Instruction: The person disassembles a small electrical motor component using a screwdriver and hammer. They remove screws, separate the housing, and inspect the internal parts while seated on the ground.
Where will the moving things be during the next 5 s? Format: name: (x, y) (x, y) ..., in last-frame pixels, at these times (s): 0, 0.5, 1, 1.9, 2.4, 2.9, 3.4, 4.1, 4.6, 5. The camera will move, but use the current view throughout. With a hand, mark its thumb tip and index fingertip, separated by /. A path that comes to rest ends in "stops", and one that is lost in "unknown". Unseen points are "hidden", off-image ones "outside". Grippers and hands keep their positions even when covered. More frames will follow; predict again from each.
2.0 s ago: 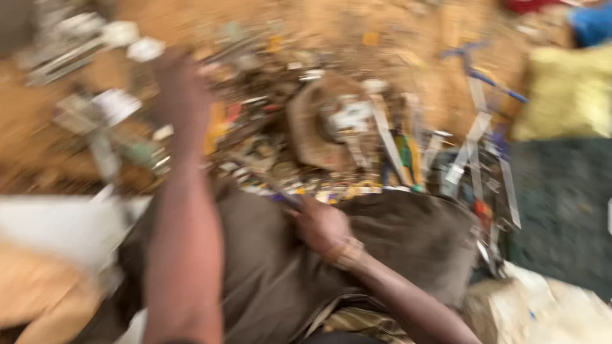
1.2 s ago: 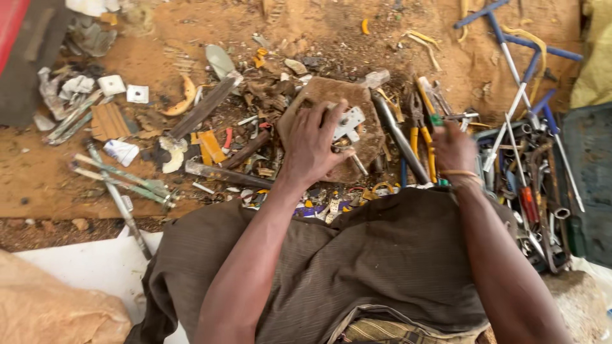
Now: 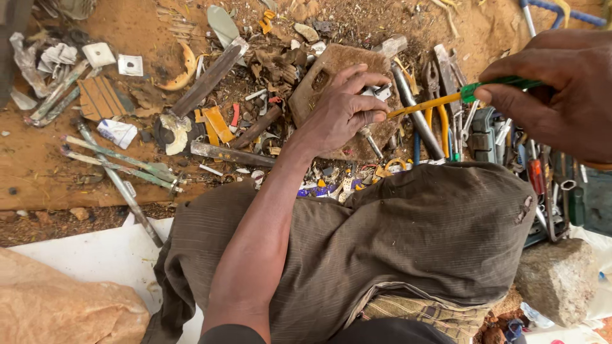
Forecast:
green-handled screwdriver with yellow shaft: (469, 94) (466, 85) (465, 68) (451, 65) (447, 72) (432, 76) (446, 81) (444, 69) (448, 61) (415, 82)
small metal electric motor: (371, 98) (369, 97) (369, 97) (361, 90) (355, 79) (361, 95) (358, 109) (367, 107) (362, 108) (361, 106)
left hand: (382, 122)/(385, 118) (379, 122)/(383, 118) (380, 118)/(381, 115) (380, 78)/(378, 88) (380, 65)/(379, 73) (379, 85)/(376, 88) (385, 112)/(392, 107) (393, 122)/(382, 111) (345, 141)/(335, 132) (345, 142)/(341, 134)
right hand: (483, 102)/(481, 85) (482, 85)/(484, 72) (478, 62)/(483, 51) (508, 13)/(489, 32) (419, 87)/(452, 95) (518, 27)/(490, 56) (474, 75)/(486, 52) (419, 91)/(444, 54) (407, 97)/(421, 77) (397, 105)/(399, 95)

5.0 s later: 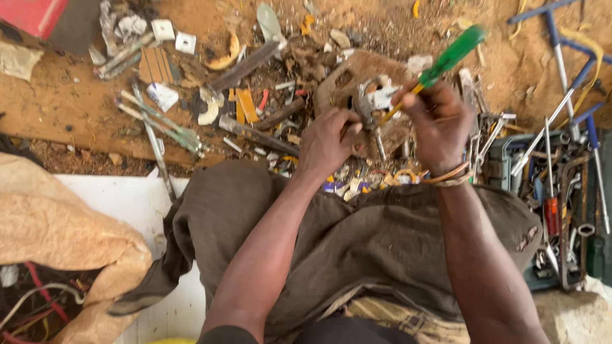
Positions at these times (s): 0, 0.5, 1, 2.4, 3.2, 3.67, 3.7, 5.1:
green-handled screwdriver with yellow shaft: (427, 79) (465, 75) (467, 75) (474, 66) (481, 70) (470, 63) (470, 63) (460, 58)
left hand: (358, 131)/(355, 123) (367, 136)/(380, 114) (371, 139)/(380, 117) (371, 136)/(372, 116) (380, 126)/(370, 120) (378, 127)/(370, 119) (378, 127)/(369, 119) (354, 126)/(351, 118)
right hand: (406, 93)/(409, 84) (433, 88)/(441, 81) (437, 88)/(443, 77) (426, 85)/(435, 72) (434, 89)/(442, 80) (422, 81)/(429, 77) (422, 81)/(430, 77) (408, 79)/(419, 72)

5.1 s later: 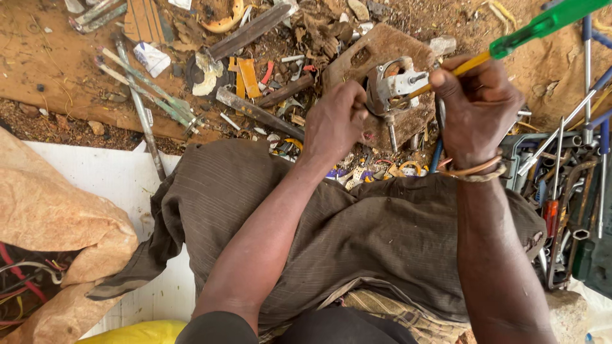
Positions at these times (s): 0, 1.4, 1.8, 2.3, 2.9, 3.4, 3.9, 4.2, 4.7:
green-handled screwdriver with yellow shaft: (498, 49) (522, 58) (518, 57) (513, 47) (499, 67) (523, 63) (521, 58) (518, 54) (511, 39)
left hand: (362, 114)/(360, 104) (390, 117)/(383, 108) (390, 117)/(387, 105) (391, 118)/(381, 109) (392, 121)/(387, 107) (393, 116)/(386, 107) (394, 115)/(386, 107) (393, 119)/(384, 110) (393, 120)/(382, 111)
right hand: (434, 67)/(447, 61) (461, 73)/(477, 67) (454, 68)/(481, 59) (450, 62)/(465, 59) (444, 81)/(453, 75) (463, 77)/(480, 68) (463, 74)/(475, 63) (458, 69)/(472, 65) (445, 63)/(459, 54)

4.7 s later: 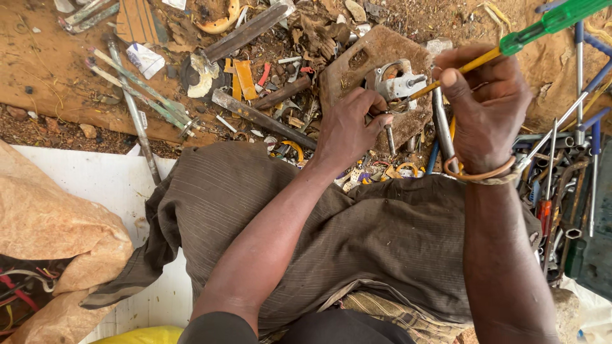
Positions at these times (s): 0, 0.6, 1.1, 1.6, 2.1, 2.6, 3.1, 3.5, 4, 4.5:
green-handled screwdriver with yellow shaft: (510, 45) (513, 51) (515, 52) (518, 55) (512, 60) (514, 69) (518, 74) (524, 72) (520, 71) (510, 61)
right hand: (444, 67)/(458, 58) (446, 73)/(462, 66) (450, 74)/(463, 65) (452, 71)/(469, 60) (542, 68)/(548, 57) outside/(570, 61) outside/(572, 60) (611, 36)/(578, 59) (599, 33)/(570, 62) (580, 20)/(552, 42)

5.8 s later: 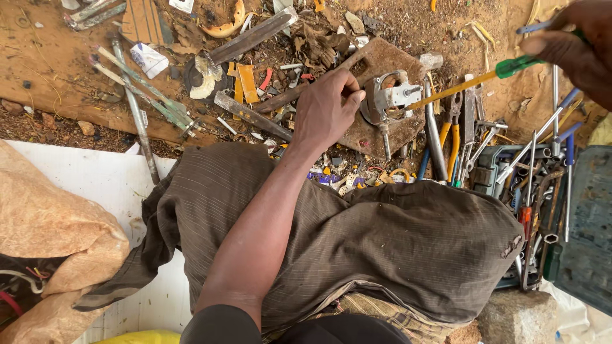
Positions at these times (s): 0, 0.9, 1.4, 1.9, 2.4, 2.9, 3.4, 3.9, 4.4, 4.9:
green-handled screwdriver with yellow shaft: (505, 69) (500, 68) (503, 57) (505, 57) (509, 161) (480, 141) (474, 135) (473, 135) (465, 135) (464, 136)
small metal electric motor: (392, 99) (393, 98) (393, 98) (396, 98) (403, 104) (408, 106) (409, 105) (408, 103) (405, 106) (411, 107)
left hand: (362, 95)/(351, 95) (357, 89)/(347, 89) (362, 91)/(355, 91) (371, 100)/(361, 98) (389, 125)/(382, 115) (389, 126)/(384, 121) (392, 125)/(386, 123) (393, 120)/(382, 120) (398, 137)/(383, 126) (414, 152)/(407, 136)
right hand: (521, 57)/(531, 44) (453, 70)/(468, 65) (450, 79)/(463, 70) (455, 87)/(479, 58) (479, 170)/(493, 153) (453, 158)/(462, 140) (450, 153)/(457, 135) (448, 153)/(457, 135) (450, 152)/(451, 140) (456, 149)/(451, 140)

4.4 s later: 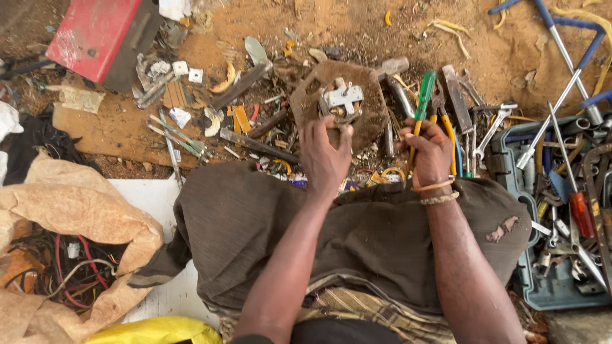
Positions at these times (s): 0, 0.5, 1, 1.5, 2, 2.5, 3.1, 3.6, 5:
green-handled screwdriver with yellow shaft: (420, 116) (415, 116) (412, 116) (411, 115) (411, 115) (382, 131) (266, 143) stops
small metal electric motor: (341, 101) (340, 100) (340, 101) (341, 100) (340, 99) (340, 98) (327, 101) (340, 102) (344, 101)
left hand: (348, 130)/(332, 123) (357, 138)/(345, 126) (339, 119)/(329, 115) (338, 119)/(329, 121) (339, 118)/(328, 119) (319, 112)/(307, 107) (234, 111)/(257, 125) (232, 104)/(261, 121) (237, 103)/(265, 123)
right hand: (409, 135)/(409, 123) (409, 130)/(405, 123) (407, 131)/(404, 123) (407, 129)/(404, 122) (406, 129)/(403, 123) (383, 144)/(378, 142) (323, 113)/(323, 109) (333, 115)/(343, 116) (337, 116)/(348, 122)

